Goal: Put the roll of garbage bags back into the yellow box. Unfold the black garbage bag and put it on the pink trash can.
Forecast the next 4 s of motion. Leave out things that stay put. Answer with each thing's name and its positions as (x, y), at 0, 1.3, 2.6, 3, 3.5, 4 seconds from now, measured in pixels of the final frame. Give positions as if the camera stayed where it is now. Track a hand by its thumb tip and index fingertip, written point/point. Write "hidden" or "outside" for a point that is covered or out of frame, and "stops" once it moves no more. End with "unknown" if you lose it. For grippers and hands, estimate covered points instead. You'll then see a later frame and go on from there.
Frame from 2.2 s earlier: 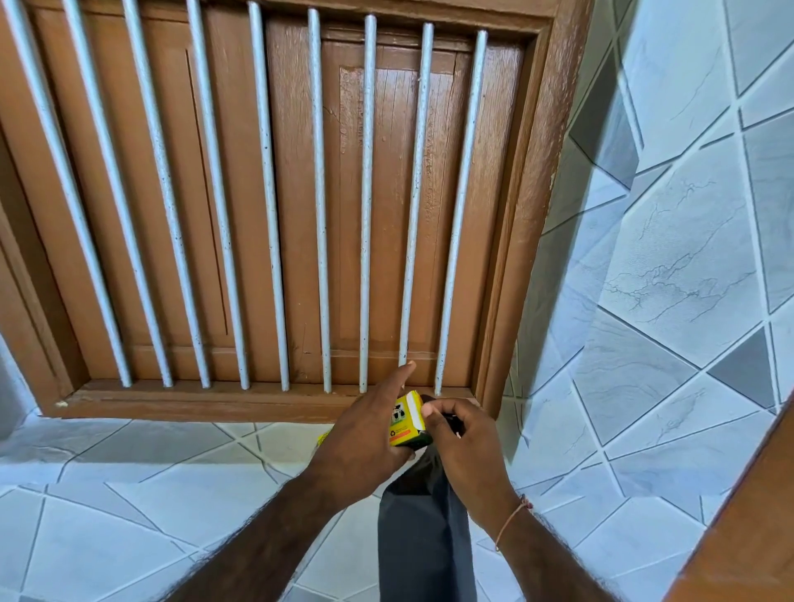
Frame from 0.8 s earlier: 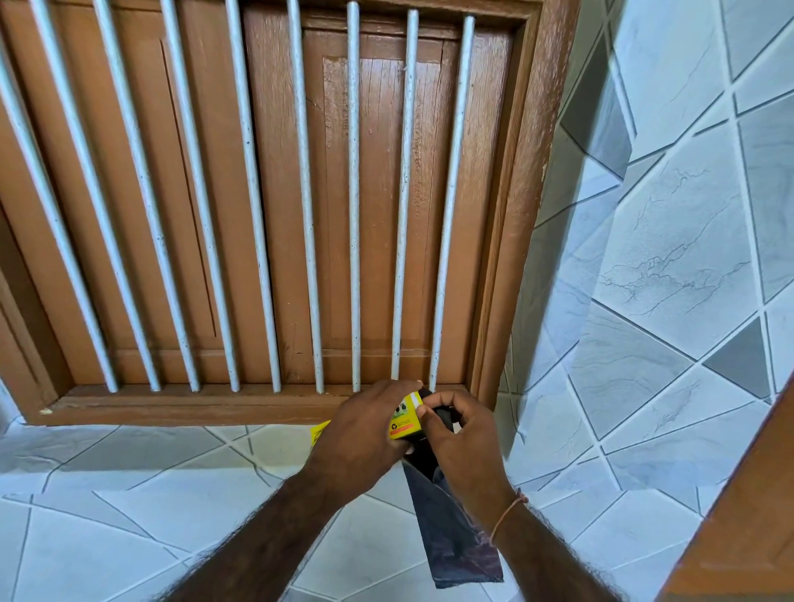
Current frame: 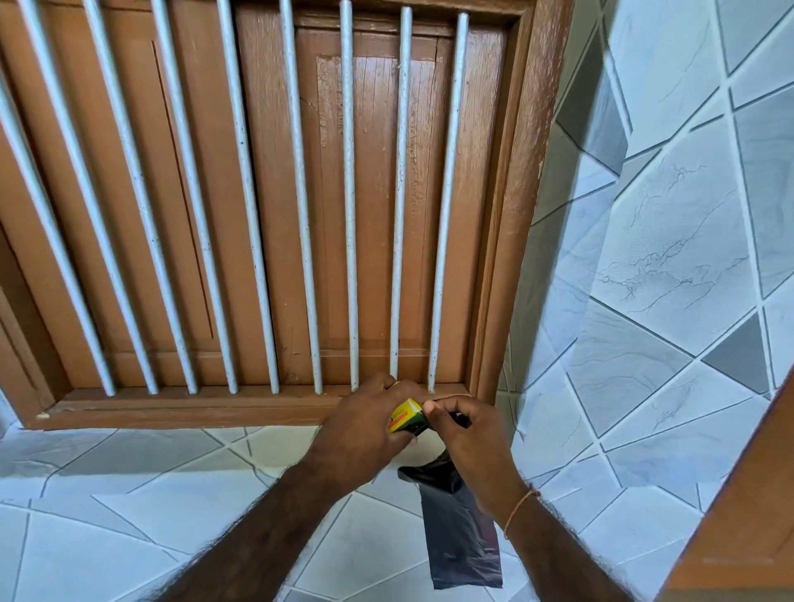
yellow garbage bag box: (403, 418) (363, 430) (373, 428) stops
black garbage bag: (457, 521) (461, 503) (495, 494) outside hidden hidden
left hand: (424, 432)/(427, 387) (395, 445)/(410, 393) (483, 510)/(471, 481) outside unknown
right hand: (425, 400)/(422, 407) (474, 414)/(466, 407) (512, 449)/(510, 422) outside unknown

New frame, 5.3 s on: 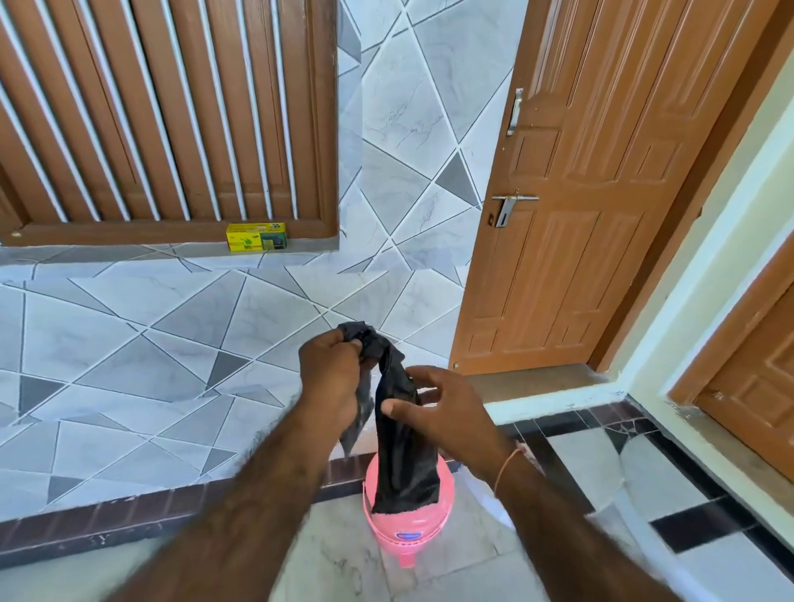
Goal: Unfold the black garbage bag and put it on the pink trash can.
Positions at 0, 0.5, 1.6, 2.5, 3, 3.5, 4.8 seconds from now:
black garbage bag: (397, 428) (365, 371) (401, 390) (427, 351) (391, 309) (401, 271) (403, 257)
left hand: (357, 346)/(368, 332) (349, 315)/(351, 317) (398, 341)/(397, 339) (414, 293)/(410, 281) (392, 260)/(396, 248) (365, 237)/(373, 231) (387, 233)/(389, 233)
right hand: (379, 404)/(398, 372) (343, 388)/(366, 349) (402, 362)/(399, 350) (445, 299)/(444, 294) (402, 264)/(395, 264) (438, 246)/(428, 251) (416, 273)/(422, 270)

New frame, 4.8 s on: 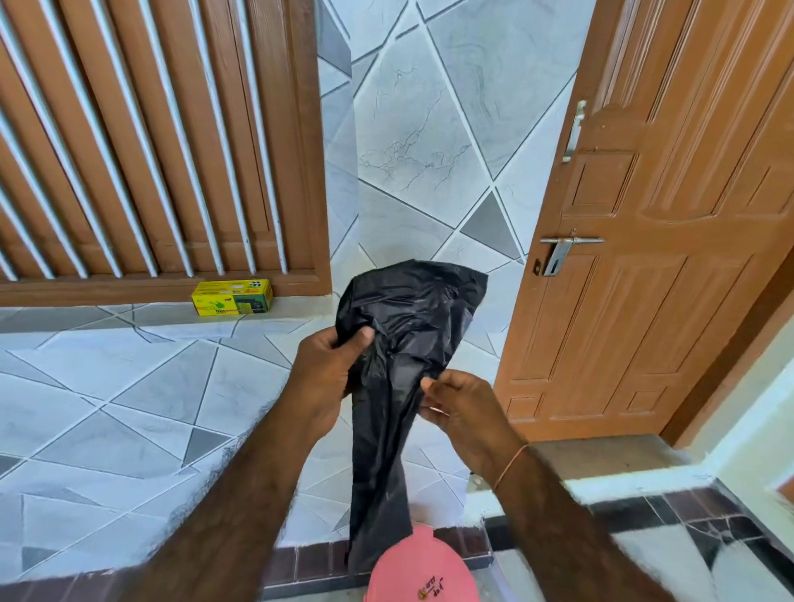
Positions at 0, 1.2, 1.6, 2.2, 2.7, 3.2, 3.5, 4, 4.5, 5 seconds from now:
black garbage bag: (397, 366) (395, 369) (383, 385) (380, 364) (392, 373) (391, 393) (386, 392) (396, 394) (402, 410) (433, 423)
left hand: (372, 330)/(377, 328) (364, 361)/(364, 340) (369, 341)/(364, 319) (339, 331)/(350, 308) (335, 374)/(347, 323) (338, 329)/(329, 315) (328, 333)/(320, 324) (360, 340)/(332, 341) (360, 349)/(356, 341) (407, 377)/(392, 370)
right hand: (419, 385)/(425, 390) (446, 339)/(443, 335) (435, 336)/(462, 323) (442, 348)/(427, 351) (429, 353)/(431, 334) (438, 326)/(412, 333) (434, 330)/(430, 326) (445, 326)/(437, 324) (449, 339)/(442, 347) (468, 360)/(463, 364)

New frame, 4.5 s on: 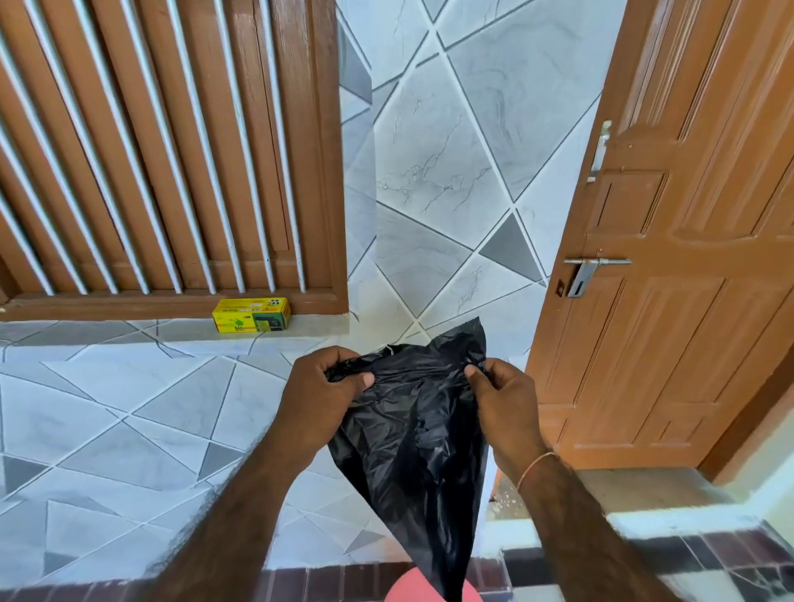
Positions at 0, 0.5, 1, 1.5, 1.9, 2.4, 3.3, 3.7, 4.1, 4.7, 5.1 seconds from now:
black garbage bag: (416, 441) (447, 456) (439, 455) (406, 447) (410, 449) (411, 442) (432, 425) (430, 378) (423, 406) (391, 431) (398, 443)
left hand: (373, 376)/(369, 368) (421, 407)/(405, 398) (423, 401)/(392, 410) (413, 375)/(410, 369) (385, 389)/(384, 388) (375, 387)/(377, 396) (332, 399)/(355, 392) (407, 372)/(374, 373) (344, 390)/(358, 388) (329, 379)/(303, 367) (390, 390)/(392, 406)
right hand: (466, 366)/(458, 375) (485, 389)/(480, 392) (477, 385)/(487, 389) (422, 392)/(411, 387) (434, 397)/(442, 397) (457, 388)/(450, 389) (502, 382)/(483, 384) (487, 374)/(467, 366) (529, 354)/(496, 361) (453, 400)/(454, 389) (403, 437)/(434, 442)

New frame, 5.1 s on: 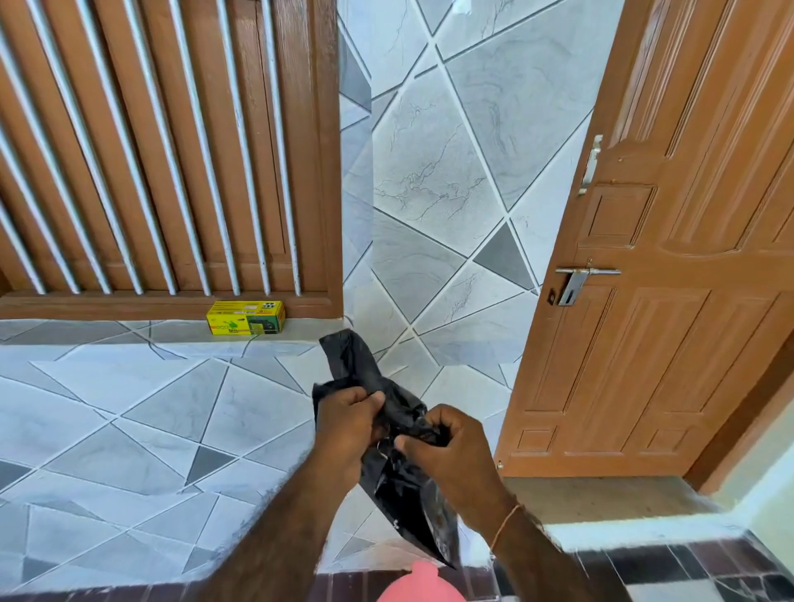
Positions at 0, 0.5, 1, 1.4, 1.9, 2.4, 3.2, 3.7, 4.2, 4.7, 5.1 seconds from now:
black garbage bag: (391, 447) (403, 493) (401, 507) (401, 473) (419, 456) (430, 453) (426, 408) (410, 453) (419, 492) (448, 506) (437, 555)
left hand: (383, 394)/(385, 410) (404, 432)/(404, 437) (430, 474)/(423, 469) (397, 427)/(373, 422) (345, 417)/(348, 411) (334, 428)/(337, 419) (352, 447)/(354, 420) (325, 500)/(326, 483) (356, 492)/(345, 431) (358, 466)/(351, 444) (360, 547)/(352, 492)
right hand: (395, 440)/(426, 446) (430, 427)/(426, 430) (415, 419)/(407, 434) (428, 415)/(419, 431) (498, 400)/(499, 420) (553, 427)/(544, 411) (494, 447)/(506, 405) (503, 498)/(500, 452) (518, 484)/(521, 435) (543, 466)/(557, 410) (504, 522)/(496, 503)

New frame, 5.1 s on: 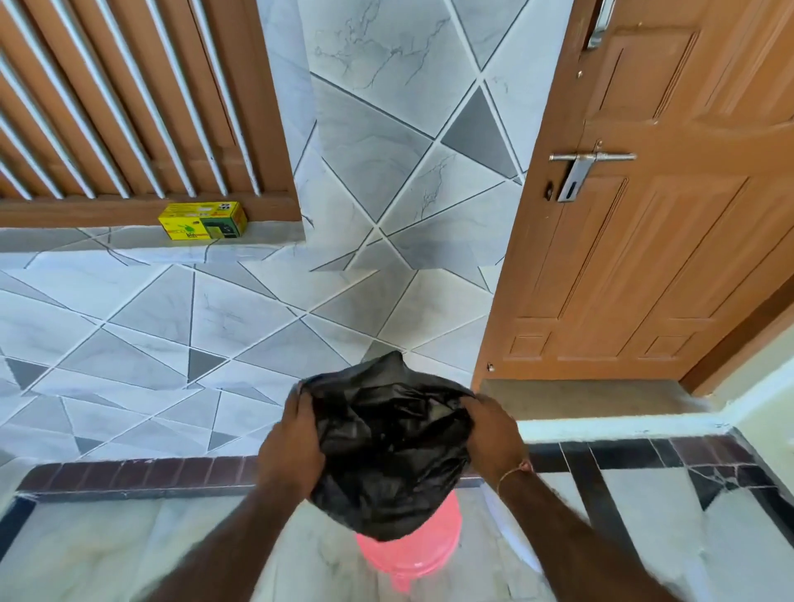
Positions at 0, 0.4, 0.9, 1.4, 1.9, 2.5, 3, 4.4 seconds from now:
black garbage bag: (387, 443) (378, 420) (364, 405) (360, 444) (382, 393) (372, 419) (372, 498) (411, 490)
left hand: (314, 435)/(308, 389) (296, 433)/(298, 378) (289, 408)/(288, 386) (296, 438)/(303, 396) (303, 410)/(308, 369) (300, 429)/(312, 390) (300, 519)/(325, 478) (348, 491)/(359, 463)
right hand: (456, 417)/(453, 400) (455, 415)/(461, 361) (446, 422)/(468, 370) (443, 458)/(458, 404) (466, 419)/(477, 375) (443, 449)/(456, 410) (439, 502)/(446, 497) (465, 509)/(482, 485)

